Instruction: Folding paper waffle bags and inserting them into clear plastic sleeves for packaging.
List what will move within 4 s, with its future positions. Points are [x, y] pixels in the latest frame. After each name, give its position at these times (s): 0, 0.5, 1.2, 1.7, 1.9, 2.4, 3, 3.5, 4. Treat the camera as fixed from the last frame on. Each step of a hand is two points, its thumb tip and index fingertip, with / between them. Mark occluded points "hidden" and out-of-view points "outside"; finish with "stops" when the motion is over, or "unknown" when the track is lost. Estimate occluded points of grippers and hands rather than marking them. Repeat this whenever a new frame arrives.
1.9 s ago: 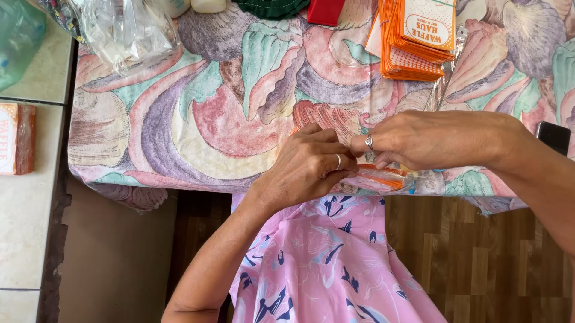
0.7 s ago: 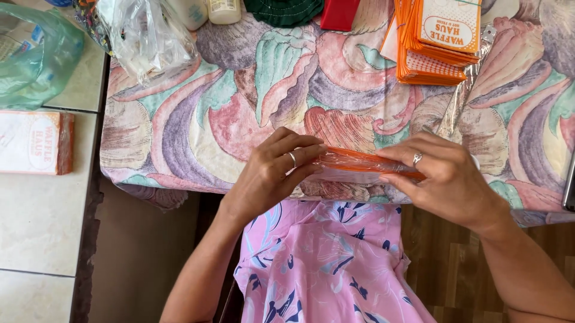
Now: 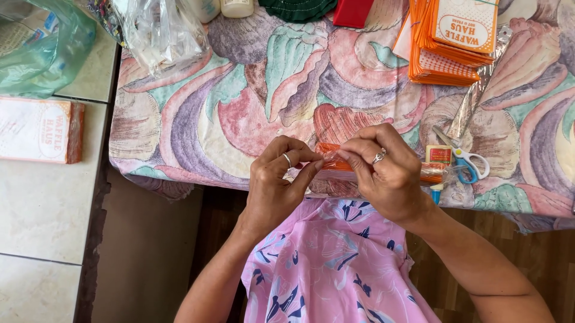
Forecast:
left hand: [323, 161]/[321, 158] [322, 158]/[326, 156] [320, 160]/[321, 152] [324, 159]/[322, 160] [319, 157]/[312, 163] [324, 168]/[324, 167] [323, 172]/[318, 163] [317, 175]/[323, 173] [314, 179]/[321, 179]
right hand: [342, 144]/[344, 147] [333, 155]/[329, 153] [325, 153]/[330, 155] [324, 156]/[326, 149] [327, 165]/[332, 160] [323, 164]/[333, 171] [324, 167]/[326, 166] [325, 167]/[326, 172] [325, 169]/[325, 174]

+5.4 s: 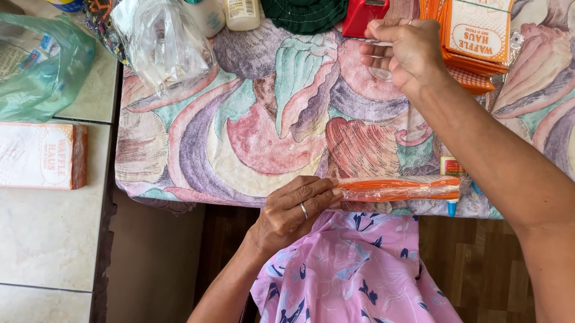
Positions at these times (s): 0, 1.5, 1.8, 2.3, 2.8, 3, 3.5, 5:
stack of orange waffle bags in a clear plastic sleeve: [388, 189] [358, 210] [360, 209] [363, 211] [385, 209] [391, 201] [374, 200] [395, 205]
left hand: [332, 205]/[337, 191] [309, 204]/[316, 210] [330, 203]/[335, 190] [334, 210]/[341, 201] [336, 210]/[326, 195] [342, 206]/[344, 188] [338, 209]/[351, 183] [366, 218]/[378, 207]
right hand: [367, 27]/[369, 27] [335, 190]/[343, 191] [360, 196]/[362, 201] [350, 203]/[349, 197] [344, 186]/[329, 174] [346, 175]/[333, 169] [398, 208]/[394, 194] [401, 5]/outside

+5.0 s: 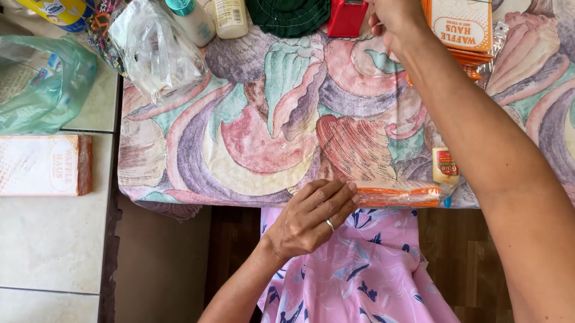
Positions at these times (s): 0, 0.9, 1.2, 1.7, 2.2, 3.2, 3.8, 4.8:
stack of orange waffle bags in a clear plastic sleeve: [376, 195] [374, 189] [374, 190] [377, 188] [367, 195] [379, 209] [369, 187] [352, 174]
left hand: [349, 209]/[359, 197] [344, 209]/[358, 194] [353, 203]/[358, 190] [327, 189]/[354, 176] [353, 205]/[352, 179] [357, 215]/[362, 201] [338, 163]/[336, 123] [336, 168]/[327, 128]
right hand: [381, 4]/outside [343, 28]/[345, 27] [374, 45]/[379, 40] [388, 183]/[381, 185] [366, 177]/[364, 174] [366, 182]/[350, 182] [417, 183]/[406, 164] [352, 198]/[371, 144]

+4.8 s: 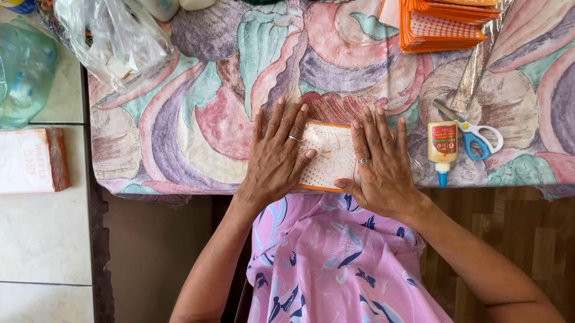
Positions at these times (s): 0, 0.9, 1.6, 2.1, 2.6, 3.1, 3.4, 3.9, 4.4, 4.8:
stack of orange waffle bags in a clear plastic sleeve: [334, 157] [340, 161] [373, 155] [362, 154] [353, 160] [353, 166] [351, 167] [351, 167] [350, 167] [344, 158]
left hand: [317, 151]/[306, 107] [346, 188]/[368, 162] [362, 175]/[350, 123] [324, 126]/[342, 126] [347, 139]/[345, 115] [324, 152]/[341, 156] [335, 149]/[336, 130] [324, 154]/[333, 138] [315, 151]/[316, 135] [324, 168]/[323, 149]
right hand: [334, 184]/[354, 123] [363, 203]/[367, 152] [376, 174]/[393, 120] [385, 148]/[381, 122] [361, 125]/[366, 132] [357, 133]/[350, 130] [357, 140]/[360, 140] [352, 140]/[348, 137] [353, 174]/[353, 144] [367, 165]/[360, 148]

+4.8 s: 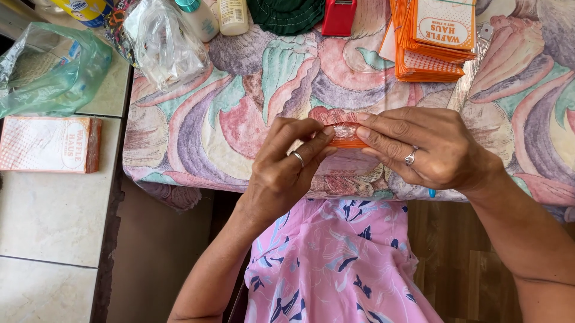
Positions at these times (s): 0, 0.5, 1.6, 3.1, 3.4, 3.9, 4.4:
stack of orange waffle bags in a clear plastic sleeve: [347, 140] [346, 151] [346, 168] [368, 142] [367, 146] [353, 143] [349, 146]
left hand: [331, 147]/[332, 129] [331, 157]/[331, 148] [331, 174]/[328, 142] [364, 145]/[354, 150] [359, 143]/[352, 148] [354, 149]/[348, 138] [333, 157]/[342, 128]
right hand: [365, 149]/[360, 132] [363, 160]/[364, 143] [344, 159]/[342, 148] [376, 152]/[381, 143] [376, 150]/[381, 132] [382, 137]/[371, 132] [344, 166]/[342, 160]

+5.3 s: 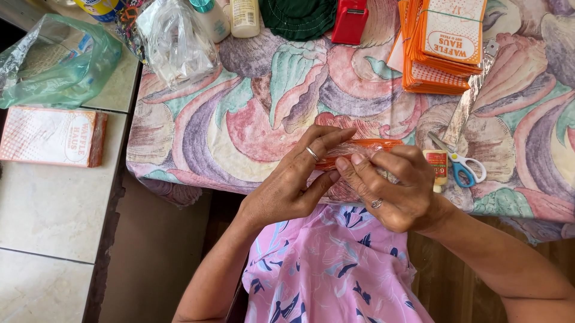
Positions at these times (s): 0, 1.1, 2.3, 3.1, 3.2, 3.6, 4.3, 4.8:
stack of orange waffle bags in a clear plastic sleeve: [357, 153] [376, 149] [378, 157] [377, 150] [375, 148] [370, 151] [366, 144] [368, 145]
left hand: [341, 171]/[350, 128] [374, 145]/[363, 146] [376, 140]/[379, 137] [381, 152]/[384, 143] [384, 153]/[384, 146] [386, 158]/[384, 147] [376, 152]/[378, 139] [379, 156]/[381, 139]
right hand: [343, 169]/[345, 167] [395, 147]/[395, 140] [389, 160]/[388, 145] [388, 143]/[392, 135] [392, 143]/[392, 134] [370, 3]/[368, 9] [353, 21]/[353, 23] [349, 31]/[348, 32]

